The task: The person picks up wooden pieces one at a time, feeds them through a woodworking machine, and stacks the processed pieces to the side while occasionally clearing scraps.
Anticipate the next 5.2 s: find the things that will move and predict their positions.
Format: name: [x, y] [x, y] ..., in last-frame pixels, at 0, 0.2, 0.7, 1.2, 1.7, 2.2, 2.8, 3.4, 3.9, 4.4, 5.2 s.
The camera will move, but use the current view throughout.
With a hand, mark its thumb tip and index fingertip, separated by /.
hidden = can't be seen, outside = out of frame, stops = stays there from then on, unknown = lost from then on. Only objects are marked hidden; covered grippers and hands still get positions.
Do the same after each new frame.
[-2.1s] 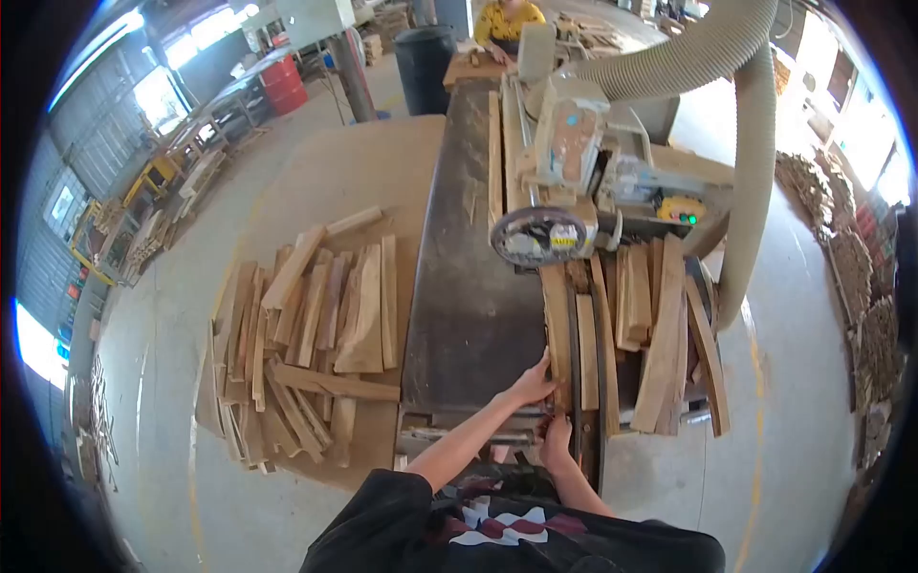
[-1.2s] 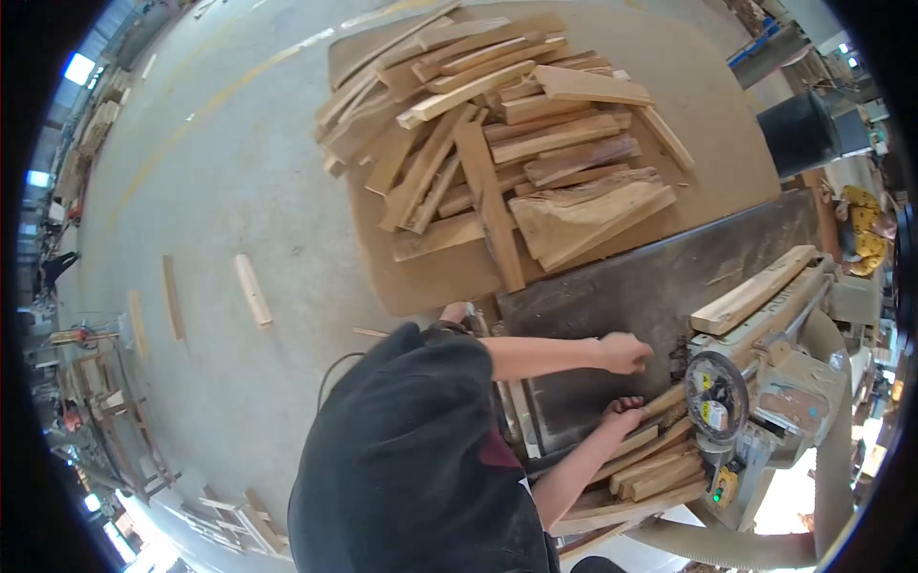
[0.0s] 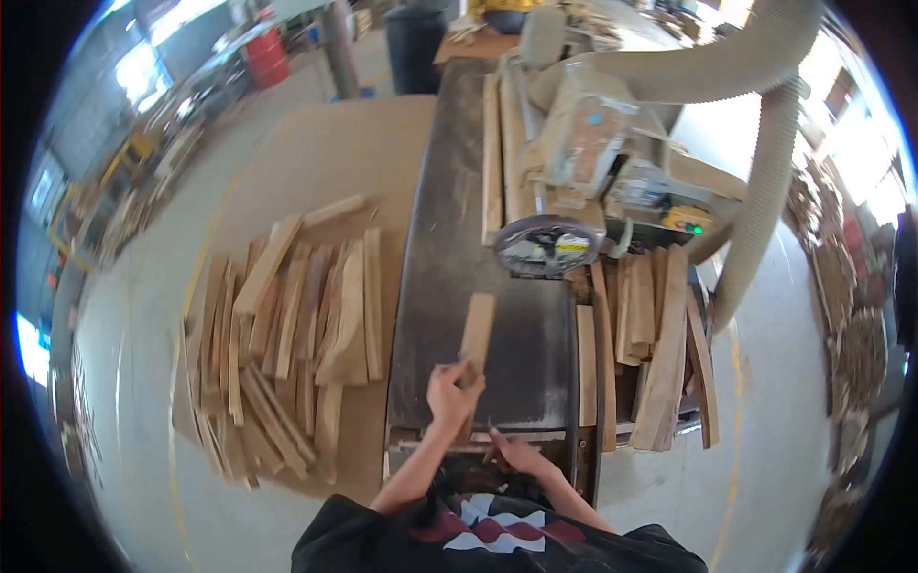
flat dark brown plank: [475, 351] [535, 353] [553, 321] [553, 297] [555, 302] [557, 297] hidden hidden hidden hidden hidden
wide tapered pale board: [346, 322] [346, 322] [346, 322] [346, 322] [346, 322] [346, 322] [394, 334] [537, 350] [539, 296] [558, 282] hidden
long pale wooden strip: [373, 304] [373, 304] [373, 304] [373, 304] [373, 304] [373, 304] [373, 304] [373, 304] [373, 304] [373, 304] [517, 356]
left hand: [482, 379]/[467, 365] [535, 374]/[528, 355] [562, 328]/[544, 301] [560, 305]/[542, 281] [532, 327]/[531, 313] [374, 332]/[346, 312] [389, 339]/[403, 338] [541, 384]/[534, 355] [471, 283]/[462, 270] [394, 340]/[393, 334] [525, 397]/[508, 361]
right hand: [493, 429]/[486, 453] [525, 426]/[505, 445] [555, 373]/[538, 379] [537, 324]/[545, 324] [555, 323]/[544, 337] [546, 303]/[538, 318] [543, 294]/[535, 303] [534, 421]/[512, 440] [546, 318]/[527, 332] [526, 296]/[524, 296] [518, 441]/[507, 463]

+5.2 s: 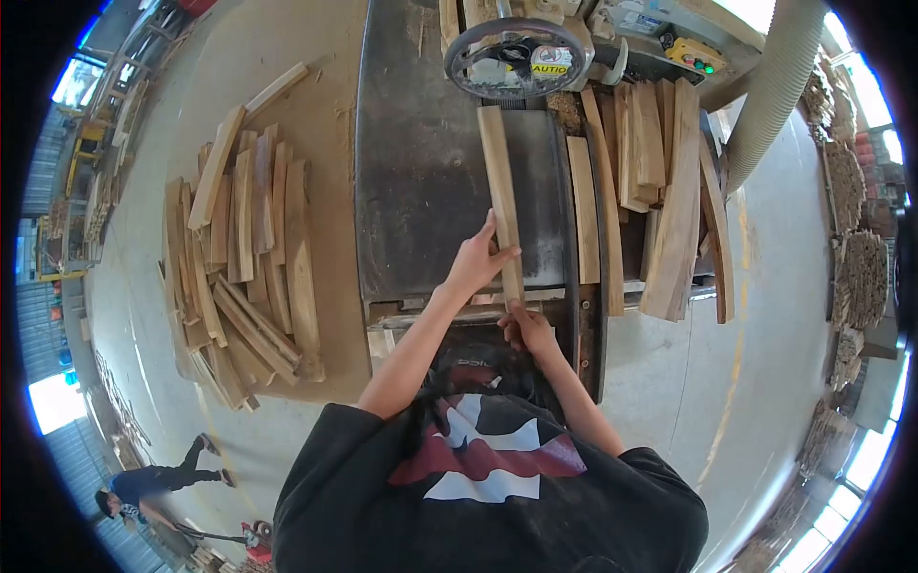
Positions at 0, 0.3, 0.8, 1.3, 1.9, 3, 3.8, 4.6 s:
long pale wooden strip: [501, 201] [530, 188] [519, 154] [514, 122] hidden hidden hidden hidden
long bark-edged board: [301, 265] [301, 265] [301, 265] [301, 265] [351, 246] [696, 204] [683, 199] [683, 199]
split wooden piece: [258, 327] [258, 327] [258, 327] [258, 327] [258, 327] [258, 327] [290, 300] [499, 197]
left hand: [513, 249]/[488, 207] [538, 227]/[517, 186] [529, 165]/[510, 135] [388, 215]/[378, 203] [345, 267]/[348, 251] [234, 313]/[210, 319] [284, 325]/[286, 290] [492, 246]/[474, 210]
right hand: [509, 304]/[501, 331] [528, 278]/[513, 301] [525, 199]/[517, 220] [521, 134]/[506, 149] [477, 182]/[475, 196] [670, 308]/[697, 295] [492, 256]/[479, 249] [513, 281]/[509, 318]

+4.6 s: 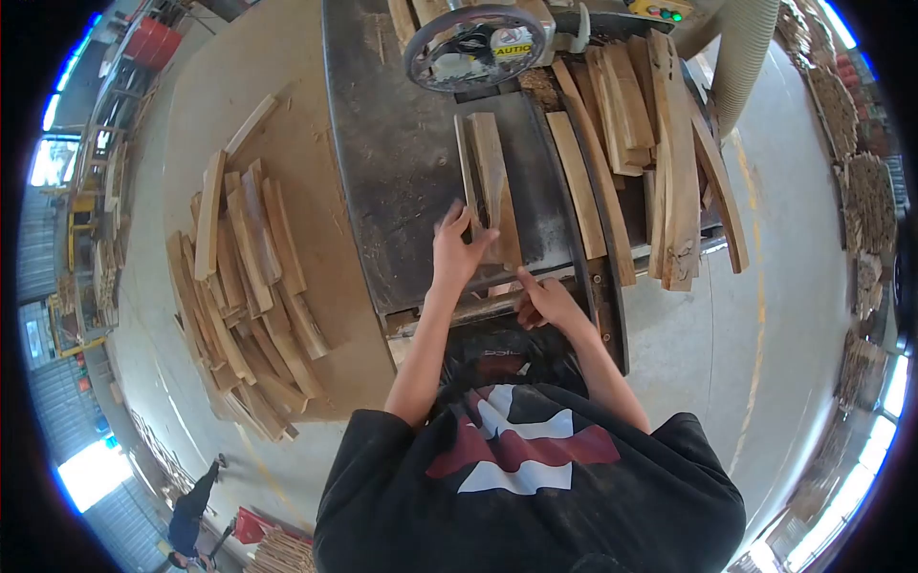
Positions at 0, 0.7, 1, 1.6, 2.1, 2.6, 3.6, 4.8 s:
split wooden piece: [489, 189] [512, 141] [503, 115] [508, 110] [503, 146] [497, 118] hidden hidden
thick light wooden plank: [209, 213] [209, 213] [209, 213] [209, 213] [209, 213] [209, 213] [212, 221] [481, 183]
left hand: [492, 239]/[467, 206] [515, 191]/[495, 144] [504, 150]/[489, 119] [510, 143]/[500, 118] [511, 203]/[508, 184] [493, 153]/[490, 136] [211, 269]/[190, 273] [479, 269]/[459, 221]
right hand: [518, 270]/[522, 307] [530, 184]/[511, 210] [528, 181]/[505, 209] [526, 186]/[506, 210] [534, 191]/[524, 213] [513, 143]/[510, 164] [485, 171]/[493, 169] [501, 260]/[511, 297]

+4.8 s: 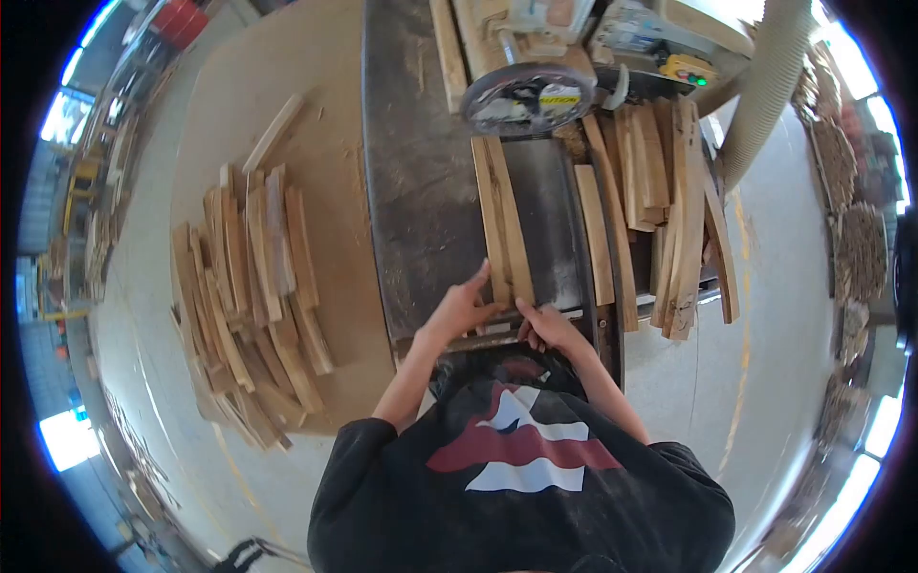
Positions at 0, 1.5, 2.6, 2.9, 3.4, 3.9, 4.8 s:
purplish brown wooden piece: [280, 229] [278, 226] [527, 200] [549, 180] [549, 152] hidden hidden
short tan wooden block: [301, 246] [301, 246] [301, 246] [301, 246] [301, 246] [334, 248] [545, 198]
left hand: [499, 307]/[483, 259] [290, 269]/[271, 259] [538, 252]/[521, 224] [559, 203]/[538, 179] [428, 206]/[433, 200] [350, 291]/[340, 278] [555, 250]/[527, 221]
right hand: [520, 299]/[524, 335] [538, 198]/[528, 202] [562, 246]/[552, 251] [557, 233]/[537, 254] [543, 157]/[524, 172] [515, 138]/[515, 154] [553, 263]/[537, 287]

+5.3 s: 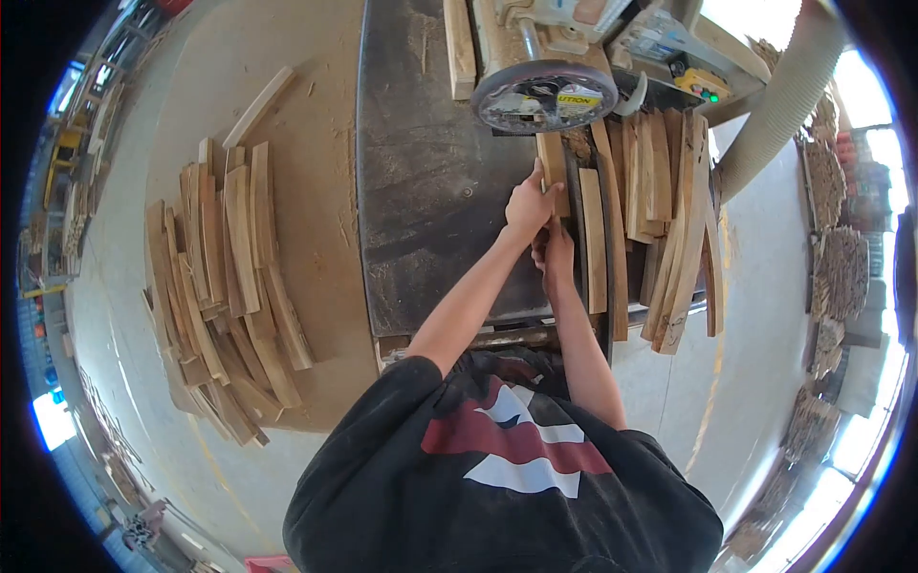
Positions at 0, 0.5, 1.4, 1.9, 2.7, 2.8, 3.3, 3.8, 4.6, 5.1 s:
short tan wooden block: [552, 175] [550, 163] [555, 181] [555, 147] hidden hidden hidden hidden hidden hidden
tan wooden block: [262, 203] [262, 203] [262, 203] [262, 203] [314, 192] [362, 193] [524, 213] [554, 191] [551, 145] hidden
left hand: [562, 189]/[534, 160] [551, 174]/[528, 149] [554, 214]/[535, 178] [507, 203]/[508, 197] [311, 242]/[307, 225] [359, 245]/[349, 225] [530, 267]/[507, 229] [555, 208]/[540, 198] [476, 256]/[478, 242] [314, 338]/[285, 333]
right hand: [557, 216]/[535, 230] [549, 191]/[538, 205] [557, 215]/[540, 238] [540, 133]/[523, 144] [519, 239]/[519, 238] [517, 246]/[514, 253] [527, 282]/[525, 304] [558, 238]/[541, 262] [545, 140]/[526, 160] [525, 207]/[517, 216]

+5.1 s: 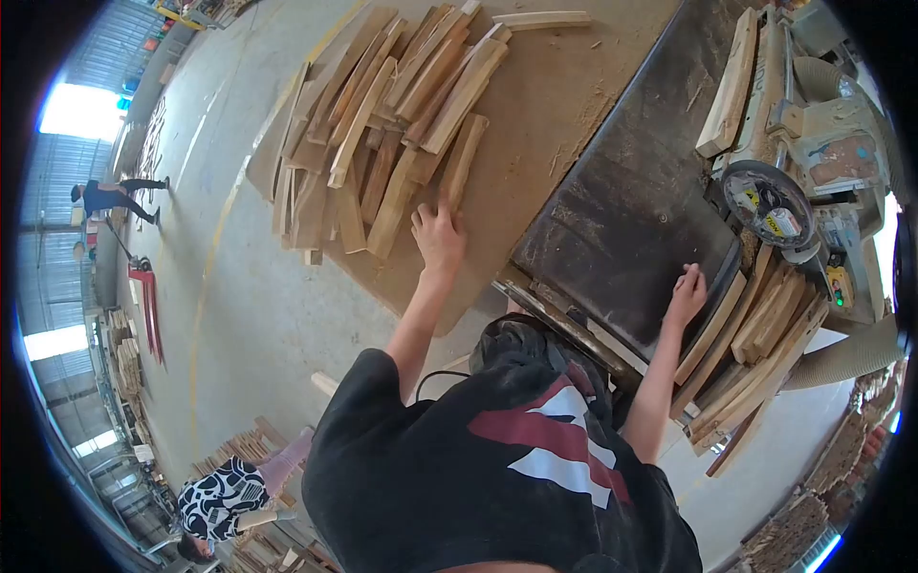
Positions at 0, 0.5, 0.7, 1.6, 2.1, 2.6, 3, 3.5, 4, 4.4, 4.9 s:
wooden piece with dark bark streak: [460, 166] [641, 252] [685, 284] [724, 258] [728, 239] hidden hidden hidden hidden hidden hidden
thin wooden slat: hidden hidden hidden hidden hidden [463, 66] [490, 73] [588, 167] [682, 291] [711, 270] [723, 240]
narrow pale wooden stick: [466, 95] [466, 95] [466, 95] [466, 95] [466, 95] [466, 95] [495, 92] [508, 106] stops
left hand: [460, 217]/[441, 192] [621, 291]/[623, 242] [657, 311]/[671, 273] [714, 269]/[713, 239] [701, 232]/[701, 223] [496, 124]/[487, 91] [476, 140]/[473, 115] [579, 192]/[570, 179] [668, 305]/[669, 267] [706, 289]/[698, 244] [683, 208]/[677, 192]
right hand: [696, 264]/[682, 266] [633, 321]/[605, 351] [654, 327]/[623, 340] [711, 279]/[693, 283] [730, 231]/[711, 232] [682, 277]/[681, 277] [678, 285]/[676, 287] [678, 288]/[676, 288] [621, 343]/[604, 370] [679, 325]/[655, 328] [721, 248]/[702, 253]

